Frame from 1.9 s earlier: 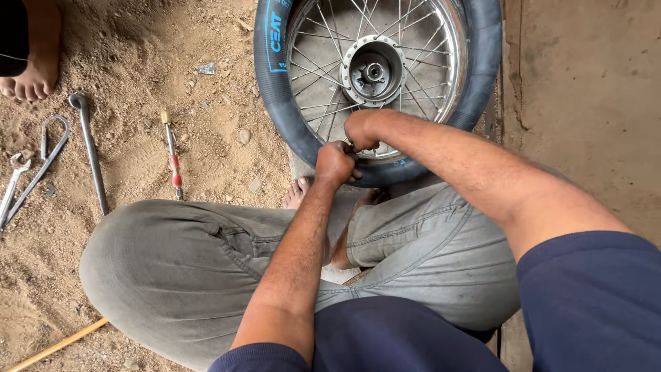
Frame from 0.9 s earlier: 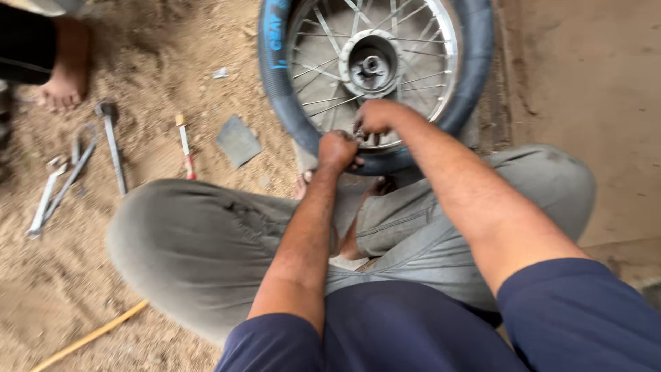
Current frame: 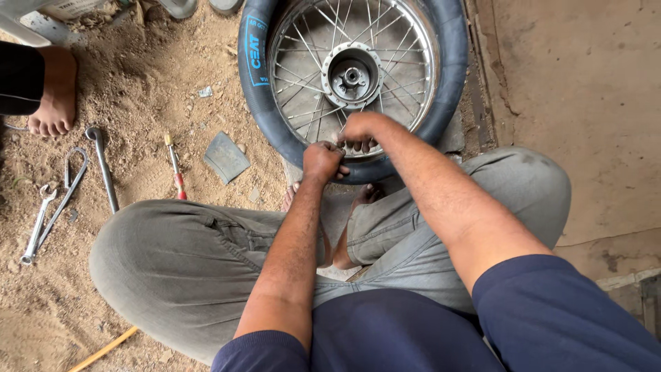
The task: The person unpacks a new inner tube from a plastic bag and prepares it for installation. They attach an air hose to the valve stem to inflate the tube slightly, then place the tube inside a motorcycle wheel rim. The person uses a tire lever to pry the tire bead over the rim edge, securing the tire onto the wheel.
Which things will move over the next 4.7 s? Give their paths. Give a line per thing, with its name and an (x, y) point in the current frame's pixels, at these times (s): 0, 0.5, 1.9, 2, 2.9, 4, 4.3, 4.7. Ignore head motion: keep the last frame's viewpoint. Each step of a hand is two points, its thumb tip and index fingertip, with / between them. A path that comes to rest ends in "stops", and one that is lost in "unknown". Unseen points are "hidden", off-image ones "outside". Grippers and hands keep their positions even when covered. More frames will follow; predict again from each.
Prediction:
left hand: (341, 151)/(341, 155) (342, 153)/(341, 157) (340, 151)/(337, 153) (340, 153)/(337, 153) (341, 156)/(337, 151) (340, 153)/(338, 152) (342, 151)/(339, 154) (333, 142)/(330, 143)
right hand: (338, 142)/(347, 146) (335, 139)/(349, 140) (341, 137)/(341, 133) (341, 137)/(341, 135) (341, 139)/(343, 136) (335, 135)/(350, 140) (343, 139)/(345, 137) (343, 127)/(345, 129)

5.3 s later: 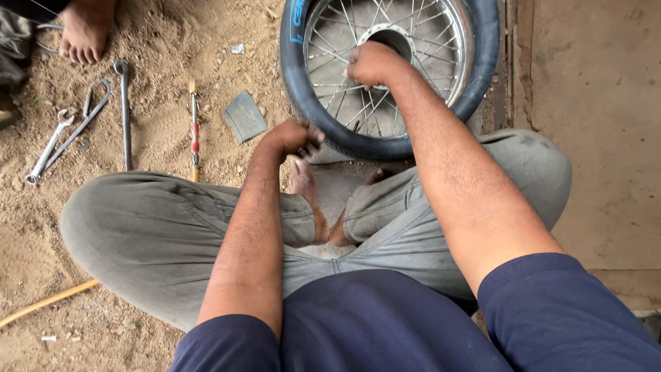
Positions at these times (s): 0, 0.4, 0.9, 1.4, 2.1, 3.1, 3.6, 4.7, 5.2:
black CEAT inner tube: (294, 43) (294, 43) (294, 43) outside (346, 130) (478, 22) (656, 63) hidden (564, 84)
spoked motorcycle wheel with tire: (388, 48) (388, 48) (388, 48) (388, 48) (388, 48) (388, 48) (375, 47) (346, 36) (342, 46)
small metal valve tool: (344, 150) (342, 172) (340, 198) stops
left hand: (320, 139)/(317, 139) (333, 181)/(333, 182) (339, 113)/(325, 112) (294, 19)/outside outside outside (302, 59)/(262, 51) (236, 27)/outside (288, 120)/(285, 121)
right hand: (347, 75)/(353, 77) (378, 57)/(382, 59) (445, 26)/(453, 26) (462, 46)/(494, 38) (452, 111)/(463, 116) (548, 108)/(574, 102) (588, 148)/(625, 149) outside unknown

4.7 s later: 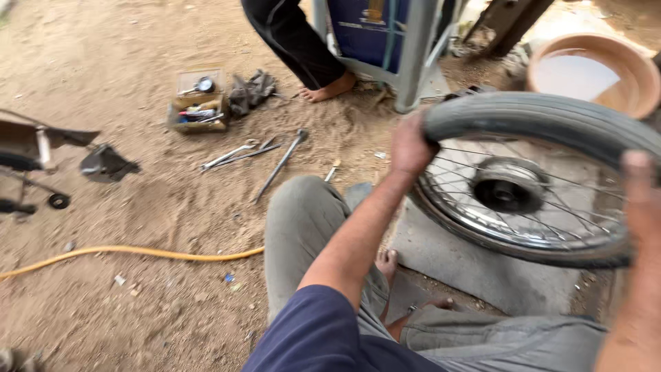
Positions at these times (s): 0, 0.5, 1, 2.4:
spoked motorcycle wheel with tire: (508, 186) (502, 190) (497, 193) (536, 216)
left hand: (435, 143)/(429, 111) (406, 219)/(401, 219) (420, 202)/(421, 205) (448, 201)/(427, 185)

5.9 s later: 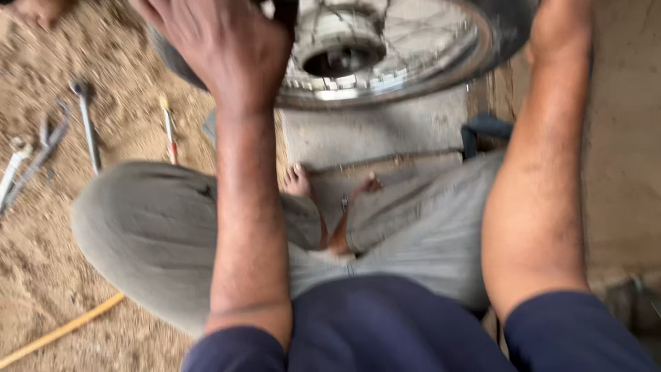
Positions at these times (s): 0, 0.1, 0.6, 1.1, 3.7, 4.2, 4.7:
spoked motorcycle wheel with tire: (343, 50) (345, 55) (340, 42) (347, 45) (328, 20) (345, 37) (345, 18)

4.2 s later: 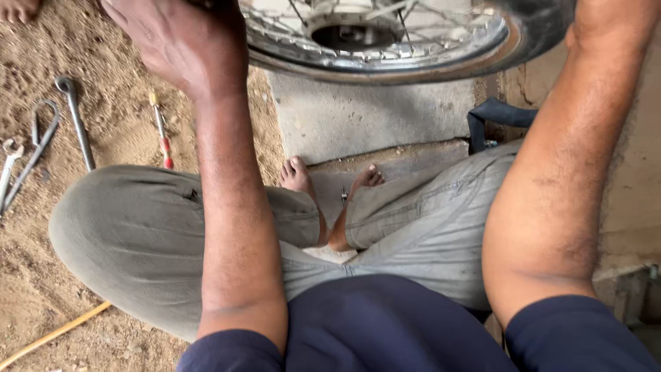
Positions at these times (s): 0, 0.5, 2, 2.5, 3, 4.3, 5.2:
spoked motorcycle wheel with tire: (353, 27) (354, 9) (366, 48) (363, 39) (366, 33) (335, 53) (335, 53)
left hand: outside outside (274, 32)/(241, 17) (273, 33)/(239, 23) (268, 34)/(242, 24) outside outside

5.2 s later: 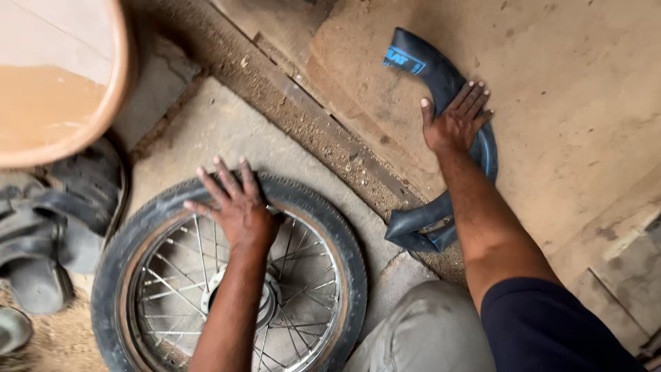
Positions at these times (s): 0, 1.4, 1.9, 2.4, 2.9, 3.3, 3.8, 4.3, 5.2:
brass-handled scissors: hidden (403, 29) (230, 333) outside outside outside outside outside outside
left hand: (270, 204)/(240, 153) (368, 74)/(362, 60) outside/(185, 368) outside outside outside outside outside outside
right hand: (422, 99)/(473, 80) (436, 64)/(482, 41) (306, 160)/(299, 168) outside outside outside outside outside outside

